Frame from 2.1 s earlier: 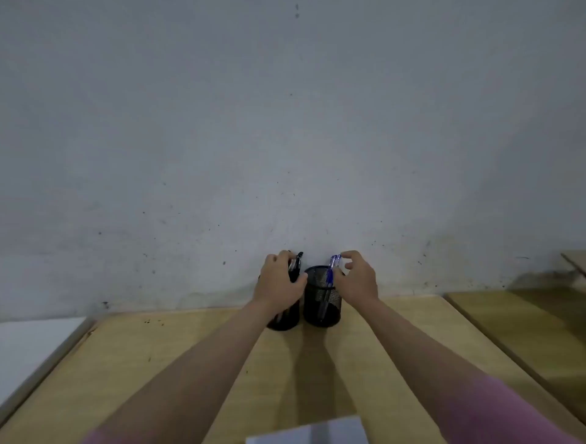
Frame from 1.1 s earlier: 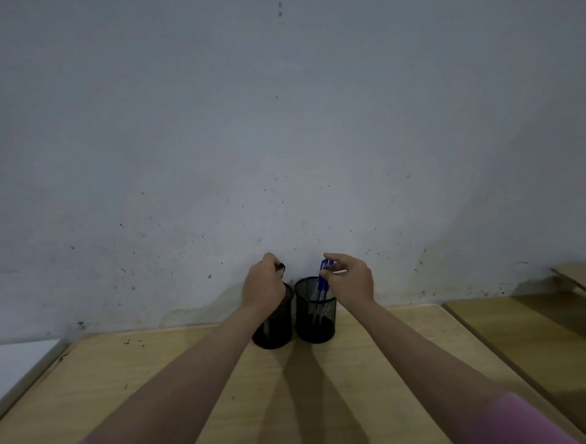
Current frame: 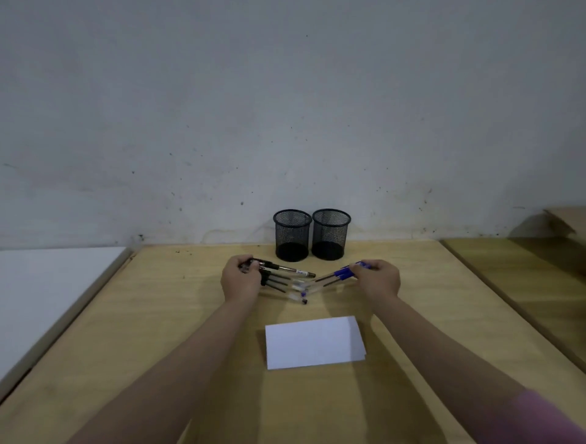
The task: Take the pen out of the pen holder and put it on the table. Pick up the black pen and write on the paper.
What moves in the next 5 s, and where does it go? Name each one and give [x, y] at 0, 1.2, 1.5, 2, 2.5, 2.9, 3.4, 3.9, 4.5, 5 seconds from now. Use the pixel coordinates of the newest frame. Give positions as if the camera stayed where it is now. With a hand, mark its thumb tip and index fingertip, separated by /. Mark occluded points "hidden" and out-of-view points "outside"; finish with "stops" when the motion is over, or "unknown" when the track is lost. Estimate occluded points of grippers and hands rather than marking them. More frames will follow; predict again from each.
black gel pen: [273, 287] [270, 289] [272, 290] [290, 282] [330, 253] [330, 244] [340, 234] [366, 256] [324, 310] [325, 310]
pair of blue pens: [332, 278] [328, 289] stops
folded white paper: [314, 341] [314, 341] [314, 341] [314, 341] [314, 341] [314, 341] [314, 341] [314, 341] [305, 332] [307, 334]
pen cap with black clip: hidden [245, 287] [246, 289] [258, 288] [286, 268] [296, 263] [289, 274] [239, 306] [243, 306] [243, 306]
left hand: [253, 262]/[251, 257] [280, 350]/[283, 310] [282, 352]/[279, 310] [266, 295]/[267, 279] [292, 272]/[295, 262] [296, 261]/[300, 258] [283, 271]/[284, 279] [237, 309]/[242, 302] [272, 331]/[275, 313] [266, 325]/[275, 317]
right hand: [351, 264]/[359, 263] [293, 287]/[291, 285] [293, 290]/[290, 288] [312, 277]/[312, 273] [307, 253]/[303, 256] [316, 234]/[310, 251] [335, 227]/[338, 229] [343, 255]/[340, 254] [304, 317]/[301, 307] [305, 319]/[301, 301]

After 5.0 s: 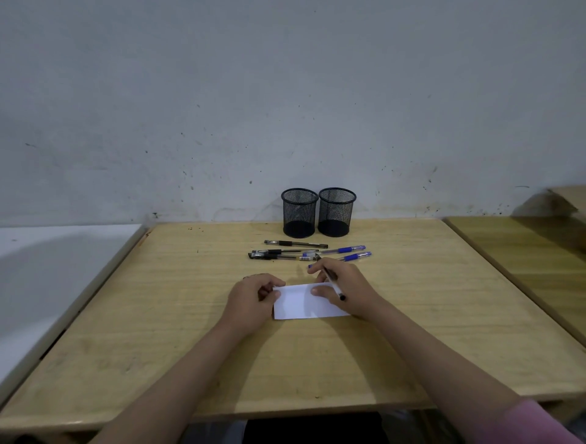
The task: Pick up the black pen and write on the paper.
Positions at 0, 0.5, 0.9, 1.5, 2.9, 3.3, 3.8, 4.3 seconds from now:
black gel pen: [331, 279] [325, 261] [319, 269] [313, 270] [314, 268] [315, 268] [318, 267] [330, 264]
left hand: [277, 293]/[284, 285] [290, 294]/[291, 285] [287, 299]/[281, 287] [287, 305]/[278, 291] [285, 305]/[279, 289] [285, 304]/[280, 288] [285, 305]/[279, 288] [259, 274]/[251, 258]
right hand: [312, 287]/[309, 272] [305, 253]/[303, 244] [301, 268]/[305, 274] [291, 273]/[304, 278] [295, 275]/[304, 276] [296, 275]/[305, 276] [298, 275]/[308, 276] [301, 254]/[310, 260]

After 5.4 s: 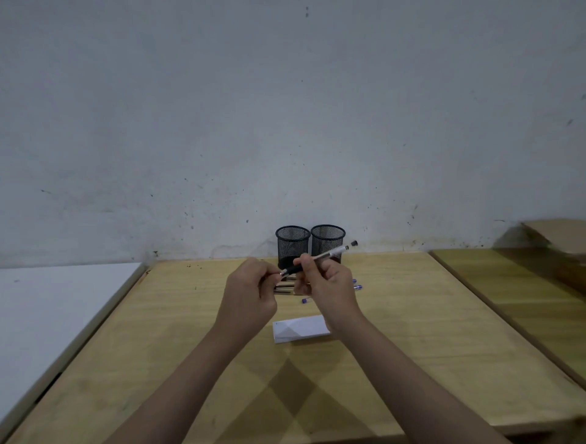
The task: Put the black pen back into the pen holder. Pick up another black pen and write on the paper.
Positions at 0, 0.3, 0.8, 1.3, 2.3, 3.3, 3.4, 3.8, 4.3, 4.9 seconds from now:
black gel pen: [317, 258] [306, 256] [310, 222] [302, 237] [296, 241] stops
black gel pen: [276, 291] [276, 291] [276, 291] [276, 291] [271, 292] [307, 258] [309, 258] [370, 267] [338, 261] [321, 297]
pen cap with black clip: [282, 273] [280, 259] [309, 201] [306, 220] [301, 222] stops
pen cap with black clip: hidden hidden hidden hidden [250, 292] [273, 267] [279, 269] [263, 295] [267, 306] [266, 306]
left hand: [273, 274]/[279, 277] [274, 259]/[278, 259] [276, 231]/[270, 226] [292, 232]/[284, 239] [253, 304]/[230, 281] [283, 269]/[282, 262] [288, 268]/[286, 265] [260, 295]/[263, 288] [259, 303]/[251, 292] [277, 342]/[276, 318]
right hand: [302, 254]/[293, 270] [291, 256]/[302, 253] [307, 216]/[310, 185] [304, 224]/[306, 212] [279, 288]/[273, 289] [302, 255]/[298, 259] [313, 250]/[308, 257] [357, 264]/[355, 269] [324, 260]/[322, 266] [302, 295]/[310, 299]

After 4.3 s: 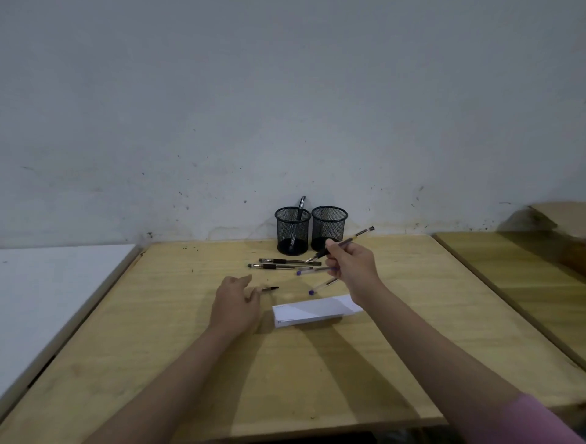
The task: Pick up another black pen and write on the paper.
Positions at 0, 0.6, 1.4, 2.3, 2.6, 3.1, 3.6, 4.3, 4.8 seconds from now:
black gel pen: [342, 244] [323, 281] [323, 290] [322, 290] [325, 290] [326, 289] [329, 289] [340, 285] [332, 276]
left hand: [258, 287]/[250, 275] [278, 326]/[276, 301] [280, 326]/[277, 316] [280, 326]/[277, 315] [281, 325]/[278, 310] [280, 326]/[278, 310] [279, 326]/[278, 310] [281, 325]/[279, 311] [267, 291]/[268, 285]
right hand: [326, 243]/[324, 249] [303, 278]/[312, 283] [297, 289]/[308, 295] [302, 294]/[312, 296] [303, 293]/[313, 296] [304, 294]/[315, 295] [307, 292]/[317, 295] [313, 285]/[324, 289] [314, 272]/[313, 273]

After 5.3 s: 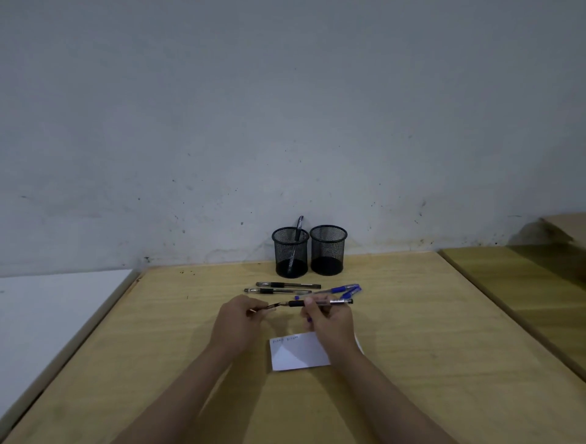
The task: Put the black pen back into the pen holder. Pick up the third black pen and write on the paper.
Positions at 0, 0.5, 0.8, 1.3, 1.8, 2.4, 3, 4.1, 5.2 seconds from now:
black gel pen: [317, 303] [320, 287] [319, 279] [311, 274] [313, 209] [296, 231] [291, 245] stops
black gel pen: [277, 291] [277, 291] [277, 291] [277, 291] [277, 291] [277, 291] [275, 290] [277, 264] [377, 227]
pen cap with black clip: [264, 308] [279, 290] [278, 286] [283, 279] [322, 187] [305, 222] stops
pen cap with black clip: hidden hidden hidden hidden hidden hidden [252, 290] [254, 288] [263, 305]
left hand: [266, 310]/[268, 304] [272, 292]/[283, 291] [270, 286]/[281, 285] [279, 278]/[285, 278] [275, 237]/[268, 226] [289, 241]/[281, 241] [259, 294]/[236, 278] [253, 286]/[254, 288] [257, 309]/[256, 314]
right hand: [307, 298]/[302, 302] [310, 282]/[306, 289] [310, 273]/[306, 278] [302, 278]/[309, 261] [319, 207]/[324, 174] [305, 228]/[305, 215] [283, 279]/[280, 276] [282, 272]/[290, 278] [364, 229]/[363, 244]

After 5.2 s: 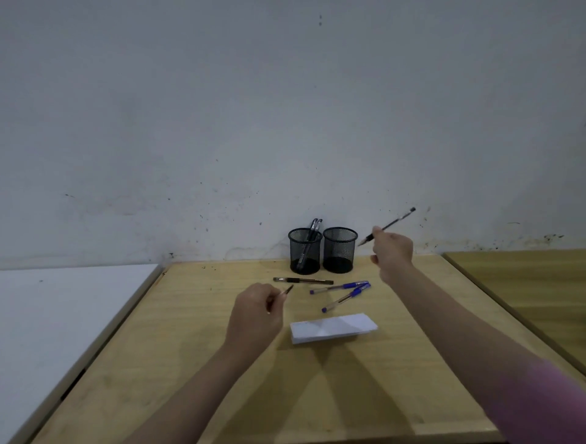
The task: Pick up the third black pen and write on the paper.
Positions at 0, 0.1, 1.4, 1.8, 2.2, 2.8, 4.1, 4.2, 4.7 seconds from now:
black gel pen: [387, 226] [375, 229] [344, 300] [346, 301] [343, 301] [347, 301] [351, 290] [351, 290] [339, 285]
pen cap with black clip: [287, 292] [276, 294] [283, 309] [283, 309] [283, 309] [283, 309] [286, 309] [287, 307] [299, 293]
left hand: [282, 295]/[280, 300] [270, 291]/[270, 290] [296, 337]/[298, 322] [296, 338]/[295, 323] [296, 338]/[294, 323] [294, 339]/[293, 327] [278, 307]/[282, 300] [279, 306]/[283, 302] [298, 297]/[303, 289]
right hand: [375, 228]/[375, 241] [361, 232]/[360, 243] [325, 301]/[329, 303] [325, 305]/[334, 308] [325, 308]/[334, 309] [329, 308]/[338, 308] [338, 286]/[336, 295] [338, 285]/[336, 291] [325, 286]/[325, 287]

